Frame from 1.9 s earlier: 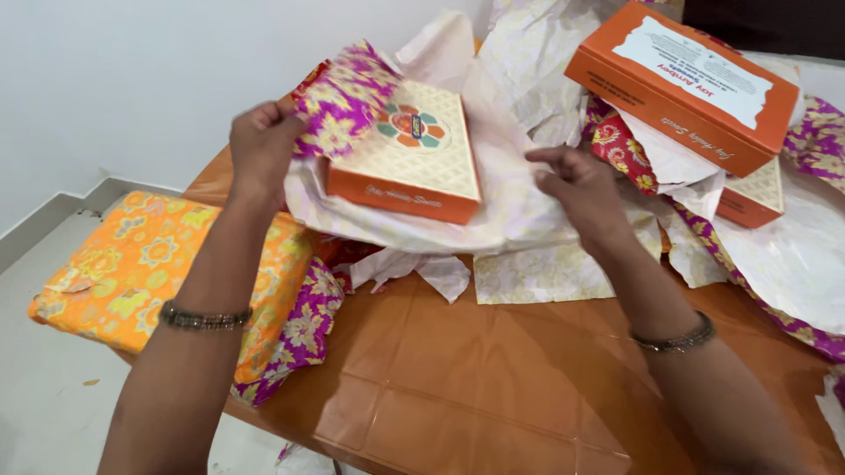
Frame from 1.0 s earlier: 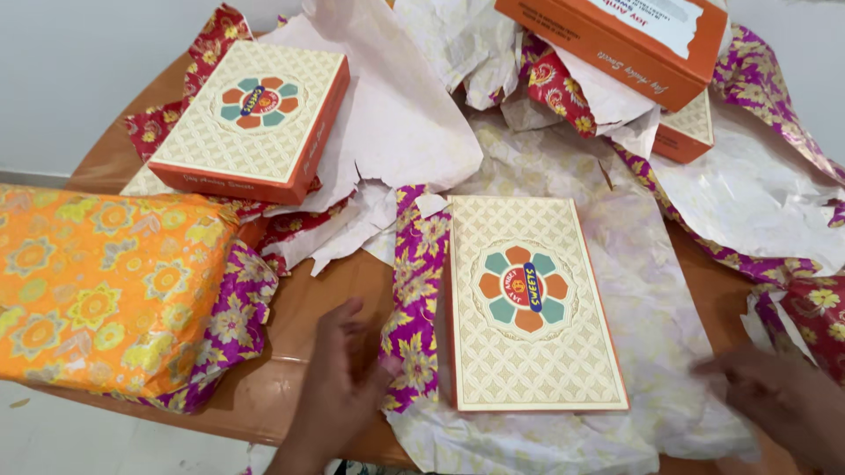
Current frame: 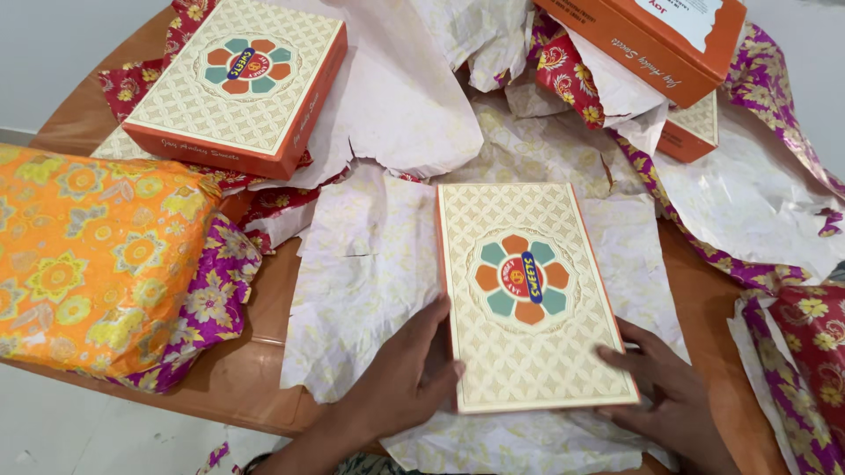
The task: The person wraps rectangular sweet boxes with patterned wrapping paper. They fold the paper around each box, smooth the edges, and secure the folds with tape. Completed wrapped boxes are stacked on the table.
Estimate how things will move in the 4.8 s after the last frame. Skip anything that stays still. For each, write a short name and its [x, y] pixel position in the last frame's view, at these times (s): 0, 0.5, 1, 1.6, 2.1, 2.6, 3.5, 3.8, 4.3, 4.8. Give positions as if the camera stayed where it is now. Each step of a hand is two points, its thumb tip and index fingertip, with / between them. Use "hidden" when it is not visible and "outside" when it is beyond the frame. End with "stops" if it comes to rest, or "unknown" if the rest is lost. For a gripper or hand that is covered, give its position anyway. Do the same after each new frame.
cream and orange sweet box: [528, 290] [526, 321] [532, 313] [508, 313] [522, 302] [497, 298] [493, 303] stops
purple floral wrapping paper sheet: [462, 317] [462, 317] [462, 317] [537, 310] [528, 295] [486, 292] [488, 298] [485, 291] [473, 278] [465, 275]
small blue and white glue tube: [666, 310] [666, 310] [666, 310] [666, 310] [666, 310] [666, 310] [653, 309] [652, 304] [576, 192] [446, 172]
left hand: [459, 370]/[444, 300] [462, 401]/[447, 330] [425, 355]/[418, 298] [392, 267]/[382, 192] [510, 286]/[503, 230] [486, 292]/[447, 212] [539, 309]/[508, 232] [533, 317]/[519, 245] [542, 327]/[530, 259] [544, 325]/[533, 255]
right hand: [599, 416]/[597, 351] [612, 456]/[599, 407] [622, 424]/[609, 379] [583, 455]/[564, 363] [543, 434]/[542, 349] [540, 438]/[541, 353] [653, 320]/[656, 288] [647, 319]/[657, 297] [586, 207]/[596, 177] [462, 184]/[453, 171]

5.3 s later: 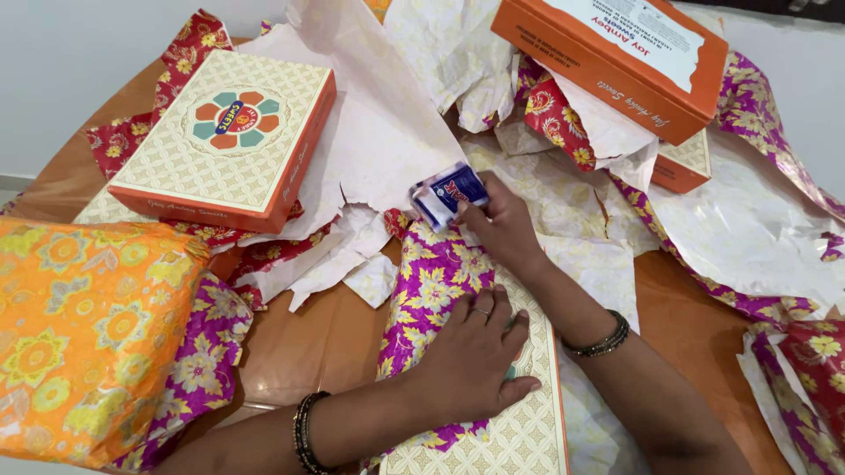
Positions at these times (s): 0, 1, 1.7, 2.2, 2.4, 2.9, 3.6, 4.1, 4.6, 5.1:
small blue and white glue tube: [449, 195] hidden [482, 255] [467, 250] [482, 243] [463, 262] [481, 286] [468, 372] [406, 455] [404, 463]
left hand: [536, 387]/[520, 316] [536, 384]/[522, 314] [535, 383]/[522, 315] [534, 384]/[520, 315] [533, 382]/[519, 313] [453, 285]/[456, 273] [456, 318]/[467, 264] [477, 308]/[467, 256] [490, 305]/[463, 256] [486, 299]/[464, 257]
right hand: [462, 204]/[461, 193] [452, 243]/[423, 234] [484, 250]/[468, 248] [479, 252]/[450, 245] [494, 236]/[474, 234] [469, 262]/[451, 258] [496, 283]/[480, 279] [494, 370]/[475, 363] [440, 455]/[395, 432] [440, 459]/[403, 443]

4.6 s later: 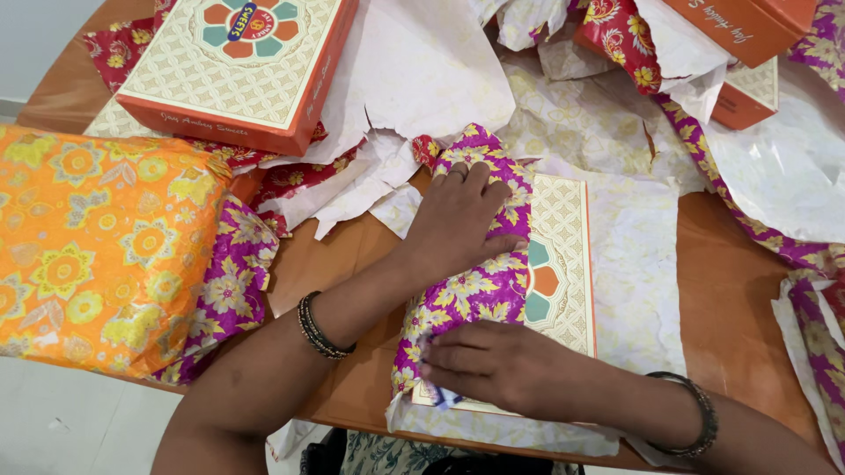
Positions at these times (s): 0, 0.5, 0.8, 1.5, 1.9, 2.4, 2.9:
purple floral wrapping paper sheet: [483, 285] [480, 284] [480, 288] [488, 260] [484, 272] [487, 286] [485, 282]
small blue and white glue tube: [444, 391] [441, 399] [509, 393] [430, 314] [432, 358] [506, 187] [541, 199]
left hand: [525, 248]/[499, 195] [521, 241]/[499, 195] [516, 239]/[497, 199] [489, 150]/[491, 157] [514, 195]/[495, 198] [494, 212]/[498, 211] [491, 214]/[498, 206]
right hand: [471, 392]/[427, 368] [470, 395]/[433, 379] [529, 393]/[497, 385] [453, 328]/[437, 309] [468, 409]/[445, 395] [527, 182]/[511, 181] [561, 197]/[527, 184]

